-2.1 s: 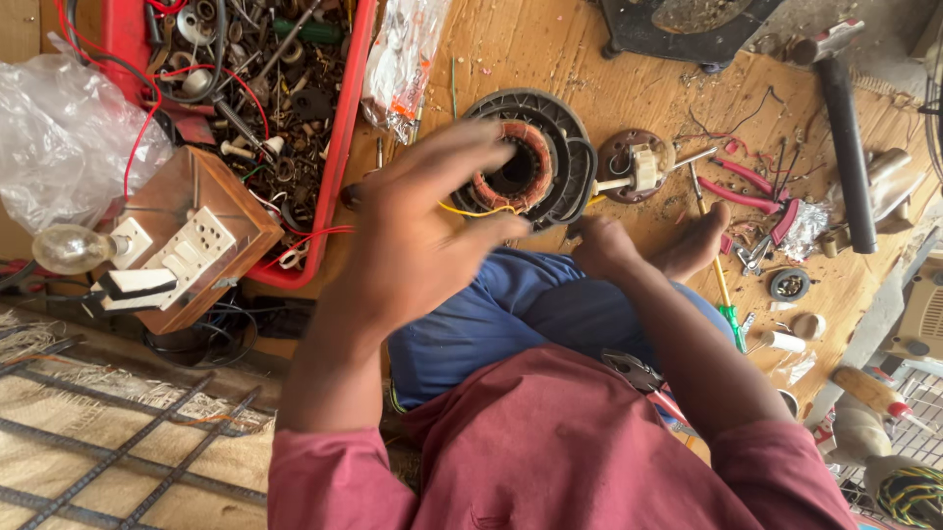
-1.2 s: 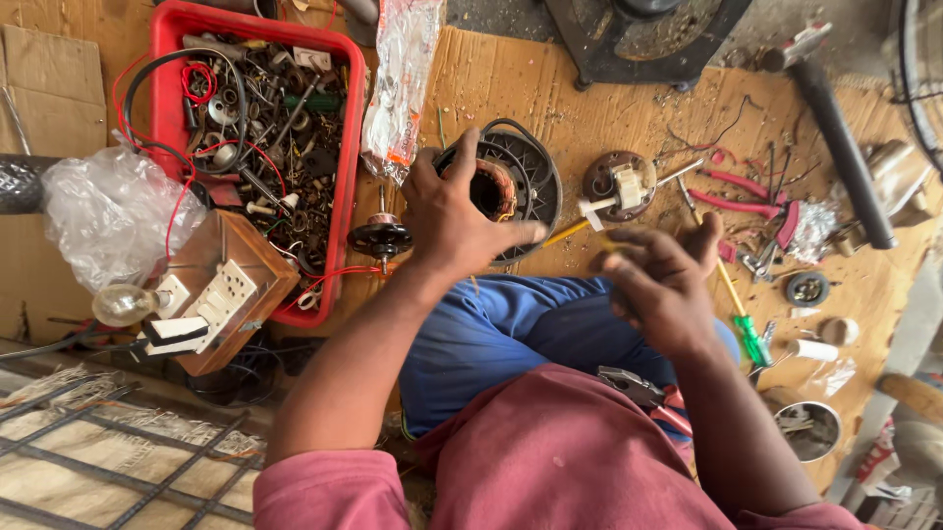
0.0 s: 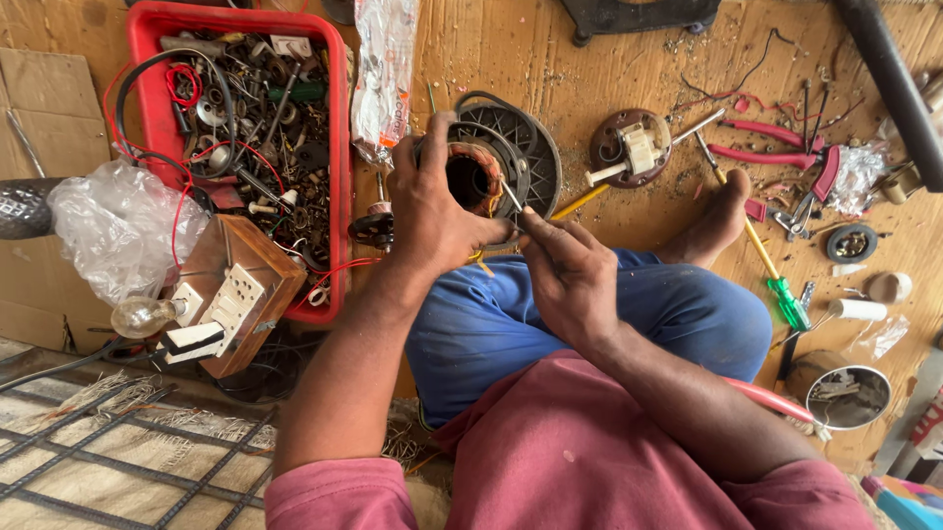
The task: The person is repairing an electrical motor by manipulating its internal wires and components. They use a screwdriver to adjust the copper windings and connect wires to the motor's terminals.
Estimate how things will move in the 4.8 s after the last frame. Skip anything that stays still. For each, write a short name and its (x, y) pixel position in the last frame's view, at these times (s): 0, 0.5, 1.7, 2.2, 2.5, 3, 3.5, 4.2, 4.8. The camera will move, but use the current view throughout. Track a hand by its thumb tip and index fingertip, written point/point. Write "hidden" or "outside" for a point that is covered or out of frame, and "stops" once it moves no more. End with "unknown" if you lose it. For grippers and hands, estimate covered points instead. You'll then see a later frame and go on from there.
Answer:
small yellow-handled screwdriver: (523, 212) (520, 190) (516, 187) (516, 180) (517, 192) (517, 188) (529, 192) (542, 198) (520, 179)
left hand: (503, 226)/(448, 111) (514, 229)/(431, 113) (523, 219)/(470, 107) (525, 219)/(468, 109) (536, 214)/(466, 107) (529, 201)/(455, 104) (523, 183)/(454, 89) (468, 95)/(463, 111) (468, 104)/(467, 114)
right hand: (525, 238)/(524, 211) (525, 223)/(524, 195) (532, 217)/(527, 187) (526, 209)/(523, 187) (537, 212)/(523, 199) (535, 201)/(519, 191) (541, 210)/(531, 184) (546, 218)/(544, 192) (543, 216)/(524, 179)

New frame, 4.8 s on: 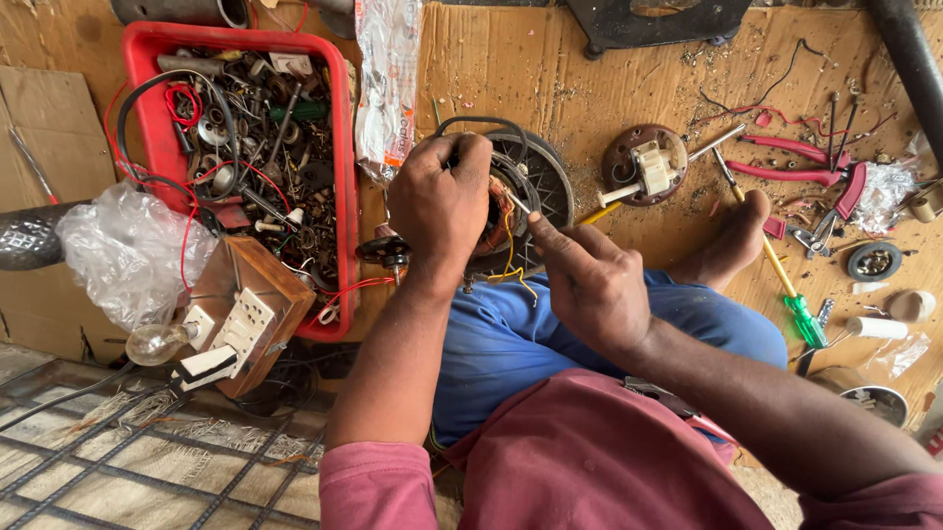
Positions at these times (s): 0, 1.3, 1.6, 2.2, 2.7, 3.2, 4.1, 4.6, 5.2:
small yellow-handled screwdriver: (528, 212) (538, 232) (546, 233) (535, 225) (531, 222) (530, 217) (533, 220) (530, 210) (532, 218)
right hand: (552, 249)/(532, 214) (559, 241)/(539, 217) (551, 258)/(548, 226) (555, 257)/(543, 229) (543, 263)/(540, 233) (543, 252)/(538, 223) (549, 242)/(533, 218) (541, 244)/(530, 214) (551, 231)/(536, 205)

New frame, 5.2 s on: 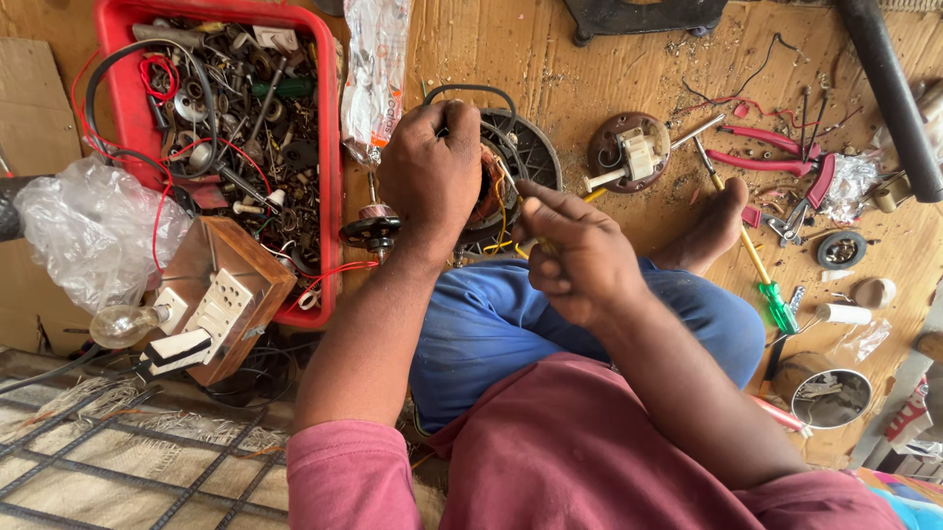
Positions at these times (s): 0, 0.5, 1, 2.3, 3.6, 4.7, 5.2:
small yellow-handled screwdriver: (519, 197) (507, 176) (549, 188) (522, 224) (628, 245) (579, 253) (527, 230)
left hand: (461, 105)/(460, 118) (451, 99)/(456, 125) (475, 105)/(473, 114) (469, 119)/(463, 124) (489, 175)/(495, 170) (477, 130)/(475, 123) (475, 119)/(468, 116)
right hand: (538, 209)/(522, 186) (515, 203)/(514, 177) (568, 208)/(555, 182) (544, 236)/(525, 213) (633, 250)/(622, 228) (596, 275)/(583, 249) (543, 253)/(531, 229)

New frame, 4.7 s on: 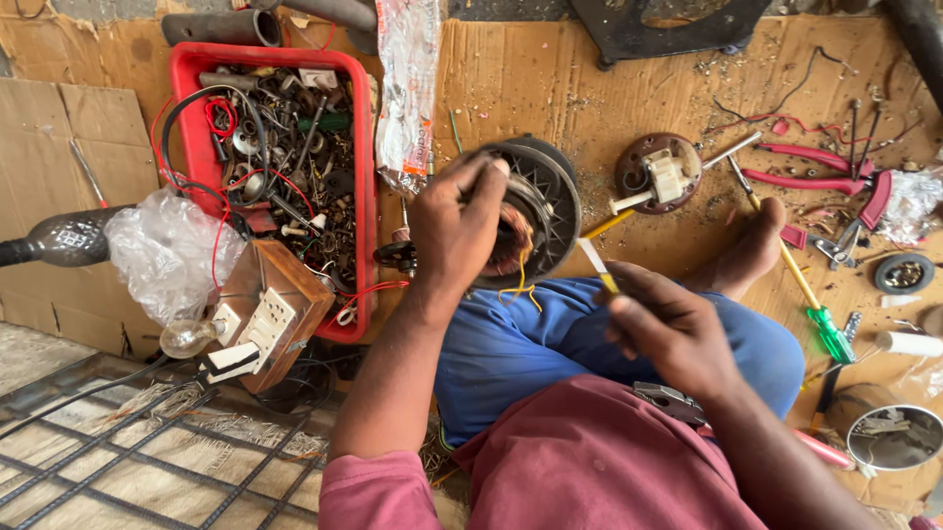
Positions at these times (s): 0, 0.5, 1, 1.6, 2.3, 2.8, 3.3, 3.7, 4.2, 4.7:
small yellow-handled screwdriver: (606, 277) (551, 255) (543, 243) (549, 241) (609, 215) (567, 204) (573, 195) (573, 194) (575, 189) (575, 183)
left hand: (498, 162)/(497, 154) (497, 151)/(492, 146) (494, 151)/(490, 148) (530, 205)/(502, 236) (504, 214)/(493, 222) (509, 214)/(499, 219) (497, 216)/(489, 223) (494, 224)/(494, 221) stops
right hand: (622, 300)/(610, 272) (565, 279)/(555, 254) (567, 263)/(550, 239) (553, 275)/(553, 241) (622, 244)/(614, 217) (524, 214)/(552, 194) (533, 209)/(560, 194) (533, 210)/(558, 196) (535, 206)/(562, 187) (536, 198)/(563, 177)

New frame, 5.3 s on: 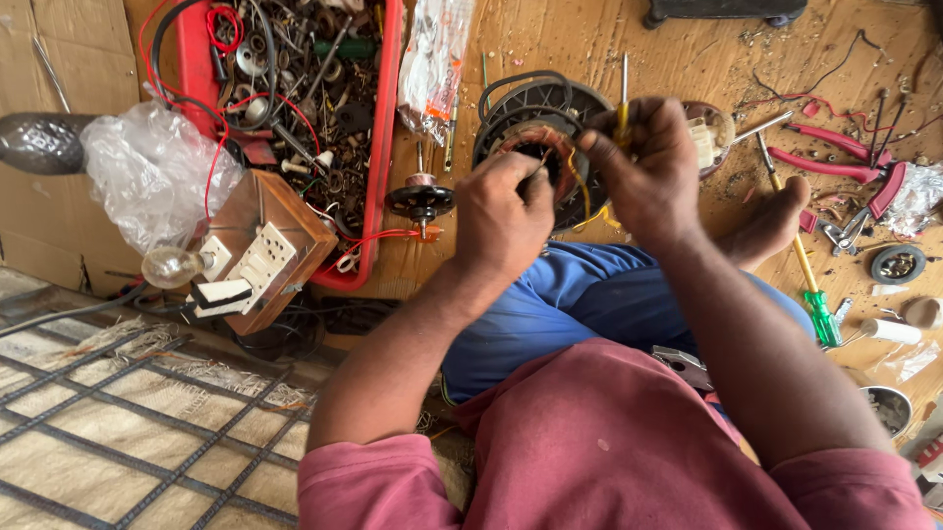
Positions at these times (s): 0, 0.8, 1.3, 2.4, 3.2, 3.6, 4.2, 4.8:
black motor housing with copper windings: (542, 150) (551, 158) stops
small yellow-handled screwdriver: (622, 110) (622, 83) (620, 85) (622, 88) (609, 92) (608, 95) (639, 96) (599, 129)
left hand: (541, 169)/(541, 174) (551, 154)/(530, 157) (548, 165)/(534, 158) (549, 171)/(550, 161) (549, 133)/(537, 119) (553, 127)/(549, 118) (542, 121)/(547, 110) (525, 129)/(544, 102)
right hand: (577, 124)/(612, 104) (580, 106)/(607, 86) (578, 107)/(605, 81) (580, 111)/(607, 86) (570, 106)/(595, 84) (576, 110)/(589, 85) (585, 126)/(600, 105) (585, 162)/(583, 149)

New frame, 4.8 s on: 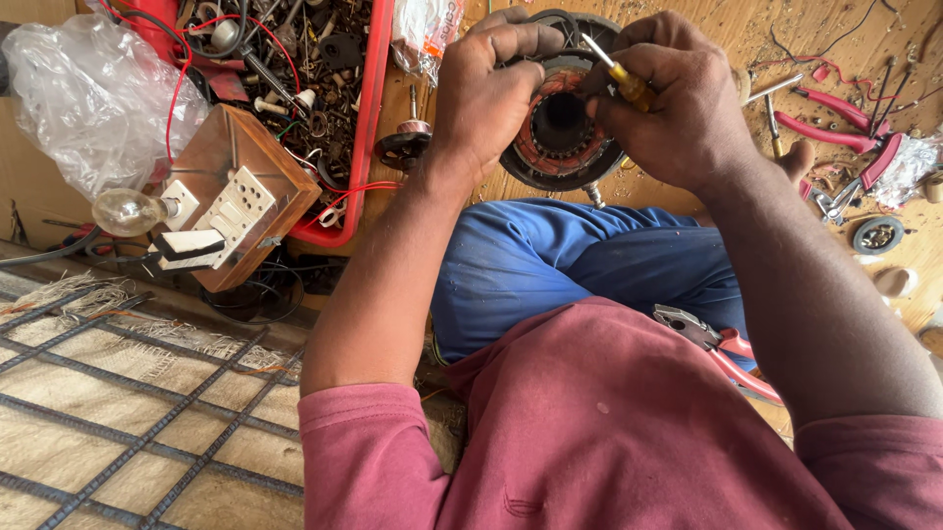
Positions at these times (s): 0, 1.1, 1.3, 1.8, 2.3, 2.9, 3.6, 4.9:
small yellow-handled screwdriver: (619, 74) (603, 125) (597, 137) (572, 169) (603, 146) (593, 85) (603, 63) (741, 145)
left hand: (537, 71)/(559, 41) (550, 103)/(558, 96) (546, 112)/(554, 106) (537, 113)/(546, 97) (546, 114)/(543, 99) (553, 104)/(559, 83) (562, 104)/(563, 88) (520, 106)/(519, 23)
right hand: (600, 110)/(600, 95) (591, 139)/(577, 112) (593, 149)/(572, 116) (579, 176)/(558, 123) (576, 159)/(572, 119) (580, 102)/(581, 75) (583, 89)/(583, 81) (698, 149)/(711, 127)

